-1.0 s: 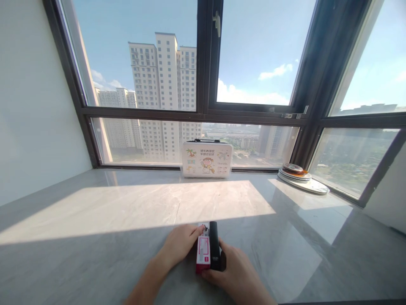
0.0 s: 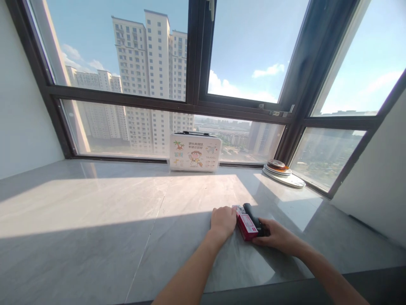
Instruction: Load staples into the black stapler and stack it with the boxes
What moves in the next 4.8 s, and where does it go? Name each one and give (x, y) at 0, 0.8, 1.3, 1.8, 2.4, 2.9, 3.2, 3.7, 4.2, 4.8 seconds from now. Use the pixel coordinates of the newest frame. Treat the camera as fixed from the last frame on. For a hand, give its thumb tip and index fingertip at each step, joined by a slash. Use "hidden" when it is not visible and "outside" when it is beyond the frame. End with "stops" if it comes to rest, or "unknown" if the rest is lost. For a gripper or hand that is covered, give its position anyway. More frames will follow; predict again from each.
black stapler: (253, 219) (251, 220) (251, 220) (251, 220) (251, 220) (251, 220) (251, 220) (251, 220) (251, 220) (242, 218)
red staple box: (247, 235) (244, 235) (244, 235) (244, 235) (244, 235) (244, 235) (244, 235) (244, 235) (239, 235) (232, 236)
pink staple box with white label: (248, 224) (245, 224) (245, 224) (245, 224) (245, 224) (245, 224) (245, 224) (245, 224) (245, 224) (237, 224)
pink staple box with white label: (246, 230) (244, 231) (244, 231) (244, 231) (244, 231) (244, 231) (244, 231) (244, 231) (240, 231) (234, 231)
small white staple box: (240, 210) (236, 211) (236, 211) (236, 211) (236, 211) (236, 211) (236, 211) (236, 211) (236, 211) (228, 211)
left hand: (239, 212)/(236, 212) (154, 228)/(171, 221) (146, 231)/(165, 221) (149, 231)/(168, 223) (156, 231)/(179, 229) (155, 228)/(177, 226) (132, 231)/(158, 208) (158, 235)/(176, 212) (184, 245)/(181, 223) (183, 246)/(181, 225)
right hand: (255, 240)/(250, 226) (201, 238)/(198, 227) (198, 245)/(195, 226) stops

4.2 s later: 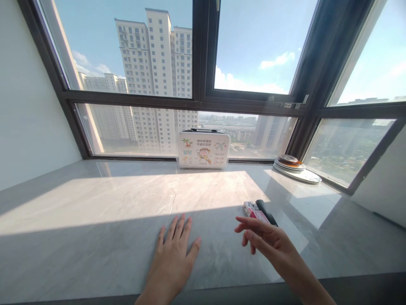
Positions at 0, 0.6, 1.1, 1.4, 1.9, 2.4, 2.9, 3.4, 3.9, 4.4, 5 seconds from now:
black stapler: (266, 213) (256, 214) (204, 217) (226, 225) (227, 228) (228, 228) (228, 229) (204, 226) (217, 224) stops
red staple box: (255, 231) (249, 231) (190, 236) (189, 234) (189, 234) (189, 234) (190, 229) (203, 253) (204, 247) (203, 250) (194, 249)
pink staple box with white label: (259, 217) (251, 220) (191, 220) (190, 221) (163, 217) (145, 236) (137, 237) stops
pink staple box with white label: (255, 227) (250, 227) (190, 231) (189, 233) (160, 226) (161, 218) stops
small white staple box: (251, 208) (242, 207) (194, 206) (202, 205) stops
left hand: (200, 239)/(196, 219) (199, 241)/(196, 221) (191, 232)/(179, 217) (195, 230)/(184, 216) (167, 219)/(162, 220) (154, 239)/(149, 230) (196, 228)/(189, 215) (207, 277)/(205, 234) (193, 260)/(199, 237) (191, 260)/(193, 246) (189, 260)/(192, 241)
right hand: (250, 227)/(242, 214) (253, 210)/(253, 222) (205, 212)/(206, 218) (226, 218)/(227, 214) (227, 221)/(226, 219) (227, 222)/(227, 218) (229, 224)/(230, 217) (205, 226)/(199, 217) (245, 207)/(238, 209) (215, 240)/(218, 251) (200, 229)/(200, 231)

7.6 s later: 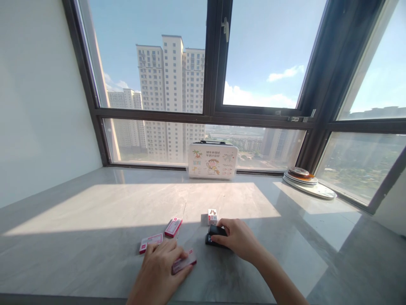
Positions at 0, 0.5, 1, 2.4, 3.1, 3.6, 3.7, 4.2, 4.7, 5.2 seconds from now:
black stapler: (217, 236) (217, 236) (216, 236) (183, 238) (171, 238) stops
red staple box: (184, 262) (153, 257) (168, 252) hidden hidden (156, 249) stops
pink staple box with white label: (151, 243) (153, 242) (161, 247) hidden hidden (145, 248) stops
pink staple box with white label: (173, 227) (173, 227) (174, 227) (166, 226) (156, 226) stops
small white staple box: (213, 217) (213, 217) (213, 217) (176, 224) (164, 226) stops
left hand: (190, 264)/(186, 262) (160, 258)/(154, 255) (172, 250)/(172, 229) (176, 239)/(181, 225) (158, 237)/(163, 223) (218, 253)/(218, 233) (217, 254)/(217, 233) (215, 256)/(217, 234) (216, 256)/(217, 235) (215, 256)/(215, 230)
right hand: (213, 238)/(219, 234) (213, 238)/(219, 233) (214, 238)/(219, 233) (185, 232)/(181, 229) (183, 229)/(184, 224) (222, 245)/(216, 228) (222, 246)/(217, 229) (220, 248)/(216, 230) unknown

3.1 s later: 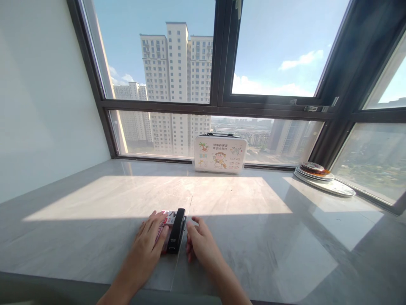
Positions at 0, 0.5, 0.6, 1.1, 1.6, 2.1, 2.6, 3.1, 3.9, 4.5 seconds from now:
left hand: (165, 230)/(169, 216) (227, 249)/(227, 228) (226, 250)/(226, 228) (224, 252)/(226, 230) (224, 252)/(226, 230) (223, 252)/(224, 225) (222, 250)/(224, 225) (203, 223)/(214, 220) (204, 230)/(206, 227) (195, 230)/(206, 214)
right hand: (191, 223)/(191, 218) (230, 241)/(224, 223) (231, 242)/(225, 224) (229, 244)/(224, 225) unknown

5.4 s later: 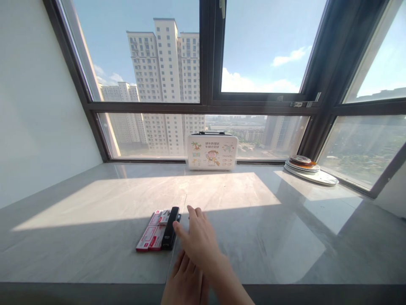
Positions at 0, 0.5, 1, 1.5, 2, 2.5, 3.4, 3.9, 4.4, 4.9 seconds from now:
black stapler: (171, 228) (211, 225) (223, 219) (225, 220) (225, 220) (225, 220) (225, 220) (225, 220) (223, 224) (222, 226)
red staple box: (157, 238) (157, 238) (157, 238) (161, 236) (217, 244) (211, 242) (220, 247) (223, 250) (221, 246) (221, 246)
strip of metal staples: hidden hidden hidden hidden hidden hidden (220, 242) (222, 246) (207, 226) hidden
left hand: (208, 279)/(213, 254) (213, 259)/(210, 236) (216, 251)/(210, 227) (175, 254)/(166, 236) (210, 253)/(213, 235) (207, 252)/(209, 231) (208, 242)/(211, 241) (212, 241)/(214, 239) (206, 234)/(202, 228) (207, 235)/(203, 230)
right hand: (181, 223)/(188, 207) (213, 228)/(204, 211) (244, 202)/(237, 197) (249, 232)/(246, 224) (226, 236)/(233, 249) (219, 242)/(216, 244) (228, 253)/(228, 242) (224, 257)/(228, 246) (215, 227)/(213, 225) (212, 225)/(216, 226)

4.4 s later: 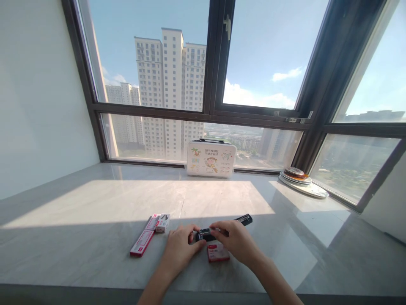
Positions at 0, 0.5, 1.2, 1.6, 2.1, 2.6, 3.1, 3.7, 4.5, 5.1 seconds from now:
black stapler: (220, 230) (219, 233) (215, 234) (207, 233) (240, 236) (217, 242) stops
red staple box: (218, 253) (218, 253) (218, 253) (218, 253) (219, 252) (206, 244) (210, 250) stops
pink staple box with white label: (141, 243) (141, 243) (141, 243) (141, 243) (141, 243) (141, 243) (141, 243) (166, 251) (190, 269) (210, 248)
left hand: (203, 239)/(200, 233) (204, 241)/(201, 236) (204, 242)/(203, 236) (203, 243)/(201, 236) (210, 261)/(230, 243) (202, 258)/(203, 222) (196, 248)/(200, 227) (163, 265)/(165, 254) (193, 280)/(191, 234) (212, 266)/(212, 236)
right hand: (213, 233)/(210, 231) (210, 231)/(213, 232) (227, 219)/(228, 220) (206, 235)/(213, 230) (235, 222)/(239, 230) (220, 232)/(216, 238) (227, 227)/(222, 232) (223, 233)/(221, 235) (223, 233)/(221, 239) (222, 235)/(220, 239)

